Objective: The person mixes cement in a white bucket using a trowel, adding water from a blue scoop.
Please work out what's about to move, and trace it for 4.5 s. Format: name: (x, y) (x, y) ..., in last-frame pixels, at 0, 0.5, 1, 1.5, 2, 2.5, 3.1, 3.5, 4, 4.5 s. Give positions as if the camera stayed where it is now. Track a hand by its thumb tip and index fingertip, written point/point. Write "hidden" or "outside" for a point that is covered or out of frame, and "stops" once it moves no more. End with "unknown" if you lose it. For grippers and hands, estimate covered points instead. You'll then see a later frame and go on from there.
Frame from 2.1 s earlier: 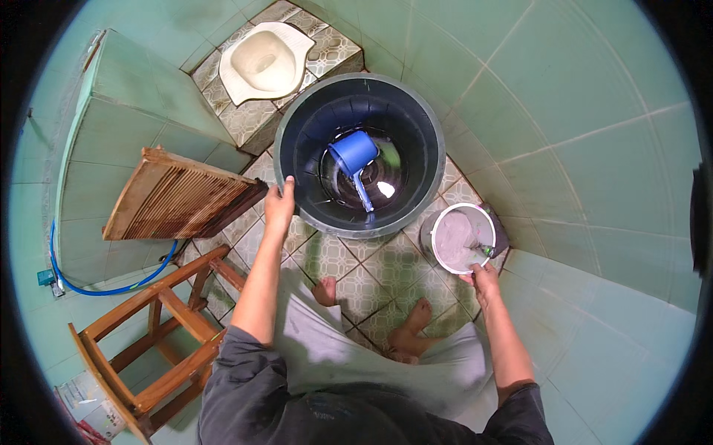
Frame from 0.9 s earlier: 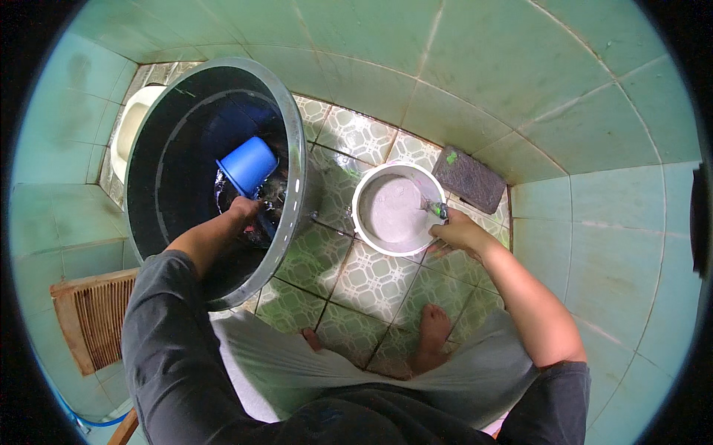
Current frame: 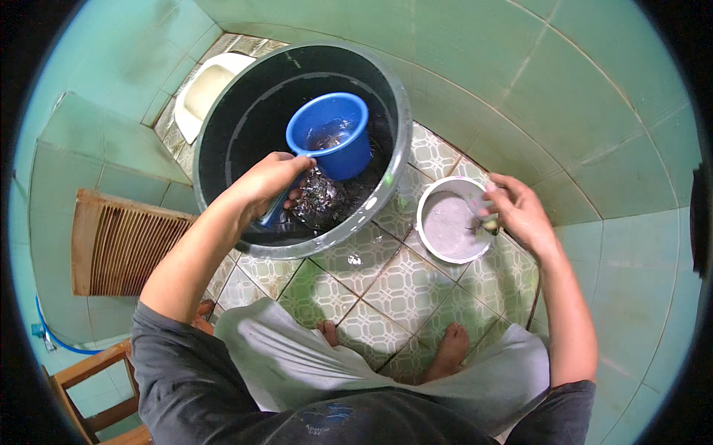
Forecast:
large dark green plastic tub: (303, 151) (289, 162) (234, 183) (217, 184) stops
blue plastic water scoop: (330, 138) (249, 96) (229, 68) (275, 94) (346, 166) (404, 174) (426, 174) (429, 170) (422, 175) (426, 176)
left hand: (313, 165)/(310, 175) (226, 129)/(227, 146) (197, 98)/(205, 118) (253, 126)/(258, 154) (334, 224)/(322, 227) (392, 233)/(373, 221) (416, 227)/(397, 217) (412, 224)/(392, 214) (408, 231)/(389, 218) (412, 231)/(395, 218)
right hand: (486, 188)/(491, 178) (339, 181)/(343, 183) (230, 221)/(282, 192) (291, 240)/(300, 243) (409, 166)/(401, 173) (447, 174)/(435, 175) (456, 184)/(452, 191) (440, 186)/(444, 181) (441, 190)/(437, 199) (443, 194)/(448, 202)

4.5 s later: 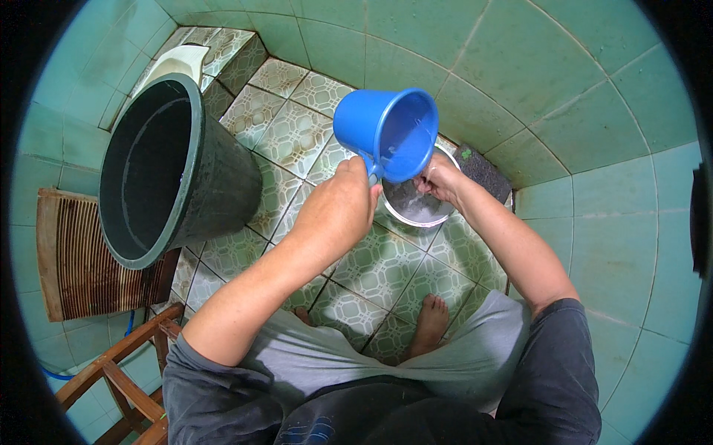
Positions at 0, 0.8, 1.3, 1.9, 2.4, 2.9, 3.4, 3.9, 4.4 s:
blue plastic water scoop: (387, 136) (359, 119) (225, 86) (70, 168) (67, 166) (266, 196) (277, 242) (279, 237) (270, 246)
left hand: (376, 190)/(357, 179) (358, 165)/(340, 165) (279, 126)/(282, 148) (105, 175)/(114, 184) (84, 184)/(103, 188) (260, 235)/(255, 239) (266, 265)/(255, 268) (258, 269)/(251, 267) (248, 277)/(232, 263)
right hand: (405, 159)/(412, 166) (415, 162)/(411, 170) (415, 171)/(417, 170) (419, 165)/(419, 169) (433, 166)/(434, 161) (446, 176)/(447, 169) (442, 183)/(445, 177) (462, 173)/(462, 162) (460, 184)/(460, 165)

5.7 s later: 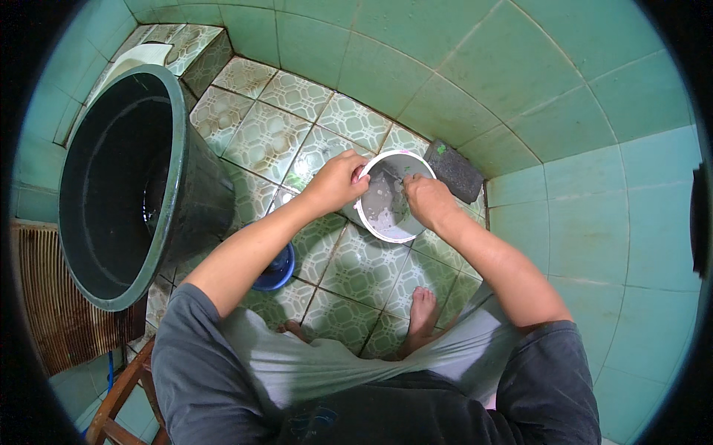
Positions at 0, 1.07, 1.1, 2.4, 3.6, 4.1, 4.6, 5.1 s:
blue plastic water scoop: (275, 267) (275, 267) (275, 267) (299, 210) (380, 150) (181, 63) (54, 164) (101, 181)
small white bucket: (392, 197) (373, 194) stops
green-handled trowel: (399, 182) (389, 212) (390, 213) (400, 200) (397, 201) (396, 204) (396, 209) (397, 210)
left hand: (366, 180)/(369, 167) (336, 169)/(333, 164) (333, 168)/(328, 164) (263, 184)/(254, 183) (342, 114)/(328, 114) (156, 36)/(169, 29) unknown
right hand: (414, 191)/(413, 189) (403, 205)/(401, 202) (402, 204)/(400, 200) (395, 193)/(391, 190) (386, 195)/(391, 191) (394, 182)/(402, 179) (393, 186)/(402, 180) (401, 201)/(409, 192)

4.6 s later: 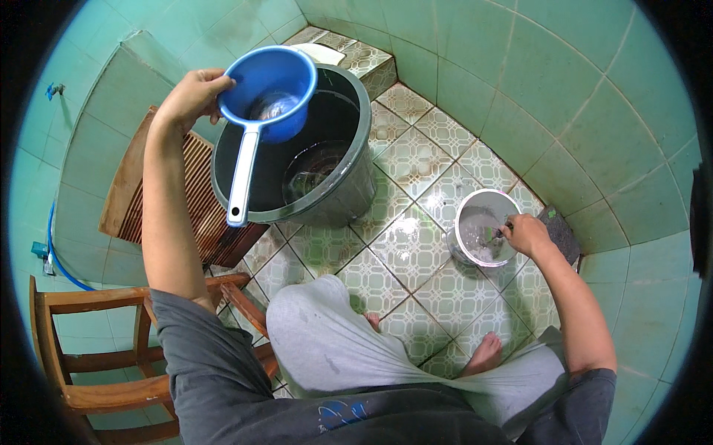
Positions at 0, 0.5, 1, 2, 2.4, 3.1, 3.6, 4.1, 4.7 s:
blue plastic water scoop: (267, 96) (284, 130) (301, 162) (384, 127) (442, 232) (392, 253) (386, 260) (383, 256) (382, 253)
green-handled trowel: (499, 235) (498, 238) (486, 239) (497, 231) (496, 240) (482, 235) (488, 239) (491, 234) (496, 235)
left hand: (234, 80)/(239, 85) (256, 113)/(257, 119) (281, 142)/(281, 146) (333, 81)/(335, 73) (422, 201)/(425, 191) (384, 232)/(391, 226) (381, 243)/(389, 239) (386, 235)/(387, 228) (472, 197)/(469, 196)
right hand: (504, 228)/(512, 227) (506, 244)/(514, 240) (496, 241)/(494, 239) (513, 232)/(514, 233) (509, 245)/(510, 239) (497, 236)/(497, 237) (505, 238)/(504, 236) (511, 234)/(508, 235) (516, 236)/(515, 235)

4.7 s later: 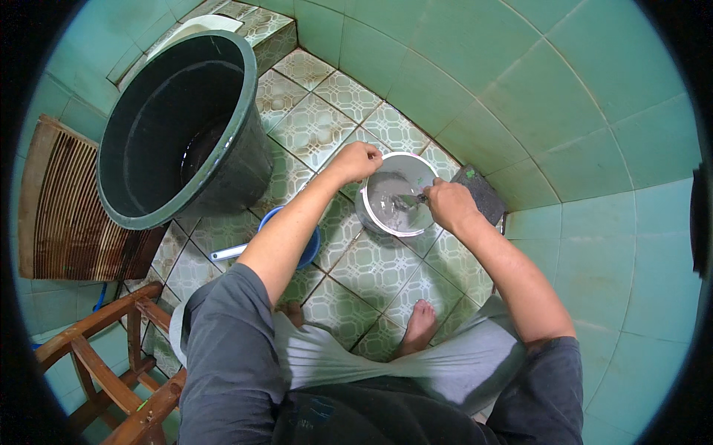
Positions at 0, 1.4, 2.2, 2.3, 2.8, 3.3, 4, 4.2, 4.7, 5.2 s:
small white bucket: (399, 196) (410, 215) (420, 185) stops
green-handled trowel: (413, 200) (402, 228) (417, 185) (431, 184) (419, 188) (440, 172) (426, 176) (427, 171) (415, 183) (430, 191)
left hand: (382, 163)/(379, 162) (397, 180)/(397, 171) (398, 165)/(394, 152) (403, 164)/(400, 151) (405, 161)/(402, 147) (408, 166)/(407, 152) (398, 158)/(396, 146) stops
right hand: (436, 200)/(434, 199) (406, 223)/(409, 234) (437, 195)/(433, 190) (444, 190)/(441, 184) (425, 193)/(425, 181) (443, 174)/(445, 170) (437, 184)/(437, 180) (439, 179)/(440, 177) (420, 193)/(428, 193) (438, 190)/(447, 190)

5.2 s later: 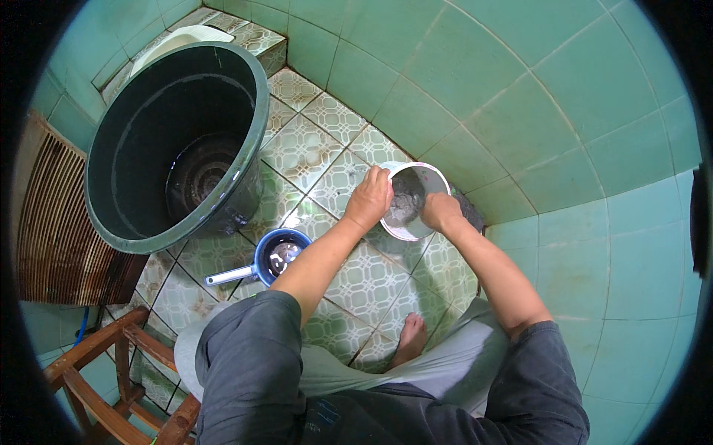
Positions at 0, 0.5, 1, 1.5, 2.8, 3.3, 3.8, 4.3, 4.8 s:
green-handled trowel: (417, 210) (402, 215) (406, 195) (406, 194) (402, 206) (411, 207) (394, 208) (399, 209) (407, 221)
right hand: (424, 209)/(432, 209) (408, 207)/(405, 213) (415, 198)/(414, 192) (414, 203)/(418, 200) (408, 206)/(413, 208) (423, 210)/(425, 207) (399, 209)/(404, 210) (412, 213)/(412, 213) (417, 220)/(417, 217)

